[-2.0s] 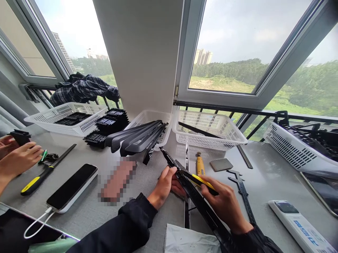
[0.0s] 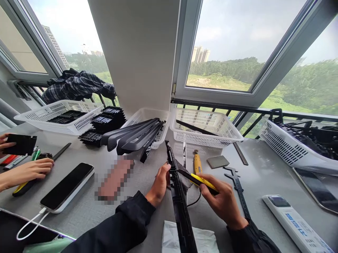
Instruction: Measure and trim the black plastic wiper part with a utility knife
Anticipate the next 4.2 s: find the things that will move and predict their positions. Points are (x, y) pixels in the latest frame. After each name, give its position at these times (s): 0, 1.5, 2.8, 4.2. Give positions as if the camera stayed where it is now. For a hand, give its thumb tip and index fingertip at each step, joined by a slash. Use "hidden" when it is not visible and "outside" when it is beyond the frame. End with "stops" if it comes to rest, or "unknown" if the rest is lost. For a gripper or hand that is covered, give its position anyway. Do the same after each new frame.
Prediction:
long black plastic wiper part: (178, 193) (172, 184) (180, 170) (182, 177)
left hand: (171, 163)/(173, 171) (177, 162)/(182, 169) (179, 166)/(187, 173) (192, 180)/(188, 177)
right hand: (202, 183)/(195, 178) (197, 182)/(190, 179) (203, 175)/(200, 177) (199, 179)/(196, 179)

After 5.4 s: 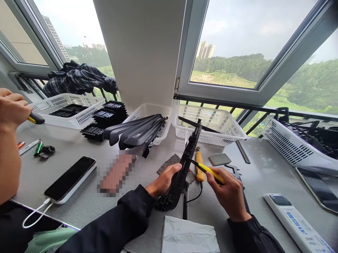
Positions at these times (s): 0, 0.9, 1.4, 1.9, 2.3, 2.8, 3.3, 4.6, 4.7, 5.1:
long black plastic wiper part: (185, 163) (180, 157) (184, 162) (183, 160) (183, 159) (183, 160) (188, 149) (186, 135) stops
slim yellow-handled utility knife: (205, 169) (202, 173) (198, 179) (194, 186) (196, 179) (198, 179) (201, 168) (199, 170) stops
left hand: (183, 162)/(189, 174) (178, 155)/(186, 164) (180, 159)/(190, 173) (179, 158)/(185, 173) (176, 155)/(185, 172) (175, 156)/(182, 172) (183, 164)/(189, 173) (171, 151)/(176, 152) stops
right hand: (207, 172)/(205, 172) (204, 176)/(202, 179) (198, 181)/(196, 182) (197, 186)/(193, 188) (198, 182)/(195, 182) (199, 181)/(197, 181) (202, 172)/(199, 167) (199, 175)/(197, 170) stops

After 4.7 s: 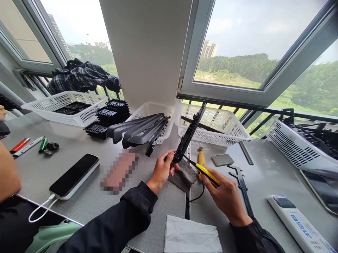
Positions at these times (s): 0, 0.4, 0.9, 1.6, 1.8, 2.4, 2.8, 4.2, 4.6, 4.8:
slim yellow-handled utility knife: (202, 169) (201, 169) (198, 174) (205, 167) (204, 168) (207, 171) (206, 171) (202, 172) stops
left hand: (174, 150)/(178, 151) (174, 149)/(178, 151) (170, 149)/(174, 153) (190, 167)/(184, 158) (191, 168)/(183, 159) (187, 164)/(180, 157) (187, 164)/(180, 154) (188, 170)/(188, 162) (189, 171)/(188, 161) (190, 172)/(189, 163)
right hand: (202, 175)/(199, 171) (201, 175)/(198, 171) (201, 179)/(196, 175) (206, 173)/(203, 171) (206, 174)/(203, 171) (207, 176)/(203, 172) (208, 176)/(204, 171) (201, 178)/(200, 175) (202, 175)/(200, 175) (204, 174)/(201, 177)

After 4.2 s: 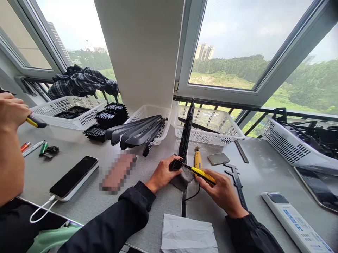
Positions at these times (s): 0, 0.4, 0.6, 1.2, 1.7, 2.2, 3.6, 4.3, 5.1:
left hand: (184, 170)/(184, 162) (185, 170)/(185, 161) (186, 172)/(185, 162) (184, 170)/(184, 160) (184, 170)/(183, 159) (184, 167)/(182, 158) (182, 165)/(179, 157) (182, 164)/(179, 157) (180, 160)/(175, 165)
right hand: (197, 177)/(196, 174) (198, 174)/(196, 174) (199, 173)/(197, 177) (200, 173)/(199, 173) (197, 177)/(198, 181) (200, 173)/(199, 177) (203, 170)/(204, 178) (205, 171)/(208, 182) (206, 169)/(213, 184)

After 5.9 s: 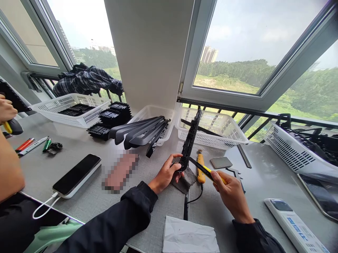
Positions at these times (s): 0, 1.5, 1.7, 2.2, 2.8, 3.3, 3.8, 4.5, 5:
long black plastic wiper part: (190, 139) (189, 141) (193, 145) (196, 148) (191, 145) (188, 151) (186, 163) (180, 171) (180, 169)
left hand: (182, 164)/(182, 158) (184, 175)/(187, 157) (184, 179)/(190, 161) (185, 181)/(192, 164) (184, 180)/(183, 155) (187, 172)/(185, 156) (187, 165)/(187, 170) (184, 164)/(184, 171) (182, 159)/(187, 167)

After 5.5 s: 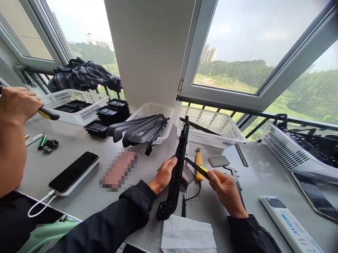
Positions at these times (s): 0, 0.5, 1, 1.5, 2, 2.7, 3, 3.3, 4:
long black plastic wiper part: (178, 166) (178, 168) (181, 171) (187, 175) (187, 175) (183, 177) (180, 179) stops
slim yellow-handled utility knife: (203, 169) (202, 171) (204, 169) (197, 170) (200, 168) (208, 167) (209, 166) hidden hidden
small dark-handled metal blade: hidden hidden hidden hidden hidden hidden hidden (194, 167) (197, 175)
left hand: (179, 156)/(184, 167) (180, 158)/(181, 167) (180, 159)/(182, 164) (187, 164)/(185, 165) (186, 163)/(186, 162) (189, 168)/(187, 173) (189, 171)/(189, 173) (191, 174)/(190, 174) (190, 168)/(188, 162)
right hand: (208, 171)/(214, 186) (206, 172)/(212, 187) (208, 169)/(211, 183) (204, 171)/(204, 184) (205, 170)/(204, 182) (211, 168)/(206, 173) (213, 167)/(211, 170) (199, 170)/(196, 168) (195, 175)/(194, 176)

